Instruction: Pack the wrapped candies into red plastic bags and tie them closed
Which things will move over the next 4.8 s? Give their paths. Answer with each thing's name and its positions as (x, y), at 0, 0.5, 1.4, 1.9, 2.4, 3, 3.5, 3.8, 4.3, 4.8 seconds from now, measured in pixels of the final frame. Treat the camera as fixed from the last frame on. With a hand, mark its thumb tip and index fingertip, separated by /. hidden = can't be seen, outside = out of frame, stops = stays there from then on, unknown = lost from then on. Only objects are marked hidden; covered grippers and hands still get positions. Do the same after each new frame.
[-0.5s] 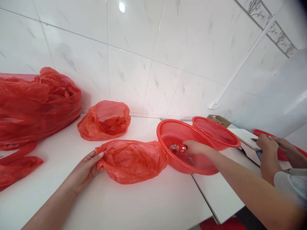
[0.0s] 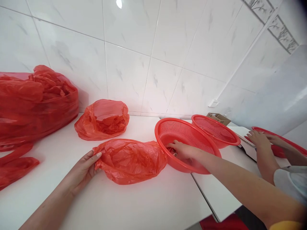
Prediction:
red plastic bag: (131, 162) (134, 162) (131, 159) (130, 159) (129, 159) (127, 160) (131, 161) (134, 152) (128, 159) (126, 151)
handful of wrapped candies: hidden (177, 140) (127, 160) (127, 160) (127, 160) (127, 160) (127, 160) (143, 156) (136, 159) hidden
small wrapped candy: hidden (189, 160) (189, 160) (182, 150) (175, 138) (144, 150) hidden hidden hidden hidden
left hand: (104, 156)/(105, 150) (103, 155)/(104, 151) (102, 155)/(105, 151) (103, 155)/(106, 149) (103, 154)/(105, 149) (104, 155)/(105, 150) (104, 153)/(105, 149) (118, 131)/(114, 121) (82, 136)/(81, 125) unknown

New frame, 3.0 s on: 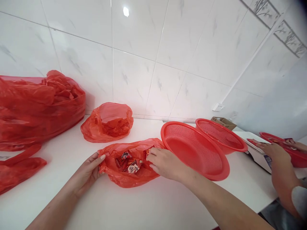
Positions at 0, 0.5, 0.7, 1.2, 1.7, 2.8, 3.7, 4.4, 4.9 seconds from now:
red plastic bag: (131, 163) (134, 165) (137, 159) (133, 171) (128, 157) (117, 173) (124, 172) (125, 175) (128, 167)
handful of wrapped candies: (130, 163) (130, 163) (147, 160) (141, 163) hidden hidden hidden hidden hidden
left hand: (109, 157)/(110, 152) (109, 156)/(110, 151) (124, 134)/(120, 124) (90, 139)/(89, 127) unknown
right hand: (153, 163)/(150, 163) (158, 177)/(162, 161) (155, 161)/(162, 143) (168, 174)/(174, 149) (147, 152)/(152, 137) (120, 162)/(118, 151) (134, 148)/(131, 164) (131, 160)/(129, 160) (135, 150)/(132, 149)

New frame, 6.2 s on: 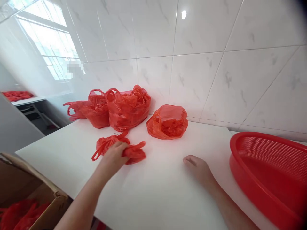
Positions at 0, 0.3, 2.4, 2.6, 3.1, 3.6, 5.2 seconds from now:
red plastic bag: (133, 153) (119, 154) (111, 155) stops
red plastic bag: hidden hidden (180, 124) (182, 117) (168, 130) (194, 158) (223, 185)
left hand: (128, 158)/(132, 151) (121, 156)/(121, 146) (183, 121)/(175, 120) (177, 107)/(172, 108) (163, 121)/(162, 122) unknown
right hand: (186, 161)/(185, 165) (187, 162)/(185, 165) (172, 143)/(177, 132) (174, 140)/(180, 130) (182, 141)/(187, 130) (220, 158)/(204, 162) (203, 174)/(206, 182)

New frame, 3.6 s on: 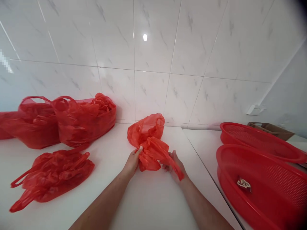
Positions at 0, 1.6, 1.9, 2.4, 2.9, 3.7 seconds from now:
red plastic bag: (155, 155) (174, 169) (168, 171) (159, 173) (163, 171) (157, 173)
right hand: (172, 150)/(163, 157) (163, 167)/(165, 172) unknown

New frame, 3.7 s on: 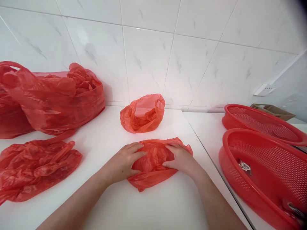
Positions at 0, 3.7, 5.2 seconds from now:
red and white wrapped candies: (245, 167) (234, 145) (154, 159)
left hand: (140, 168)/(147, 155) (139, 185)/(143, 154) (141, 173)/(145, 162)
right hand: (164, 163)/(164, 146) (234, 150)/(229, 144) unknown

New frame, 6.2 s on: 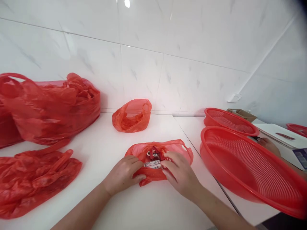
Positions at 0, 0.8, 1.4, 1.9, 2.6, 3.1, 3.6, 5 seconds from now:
red plastic bag: (160, 161) (159, 160) (160, 160) (160, 161) (157, 157) (162, 141) (152, 135) (152, 146)
right hand: (168, 171)/(161, 165) (180, 194)/(180, 182) (180, 196)/(180, 185) (183, 190)/(184, 178) (179, 145)/(178, 145) (194, 117)/(194, 117) (173, 106)/(173, 104) (165, 140)/(164, 136)

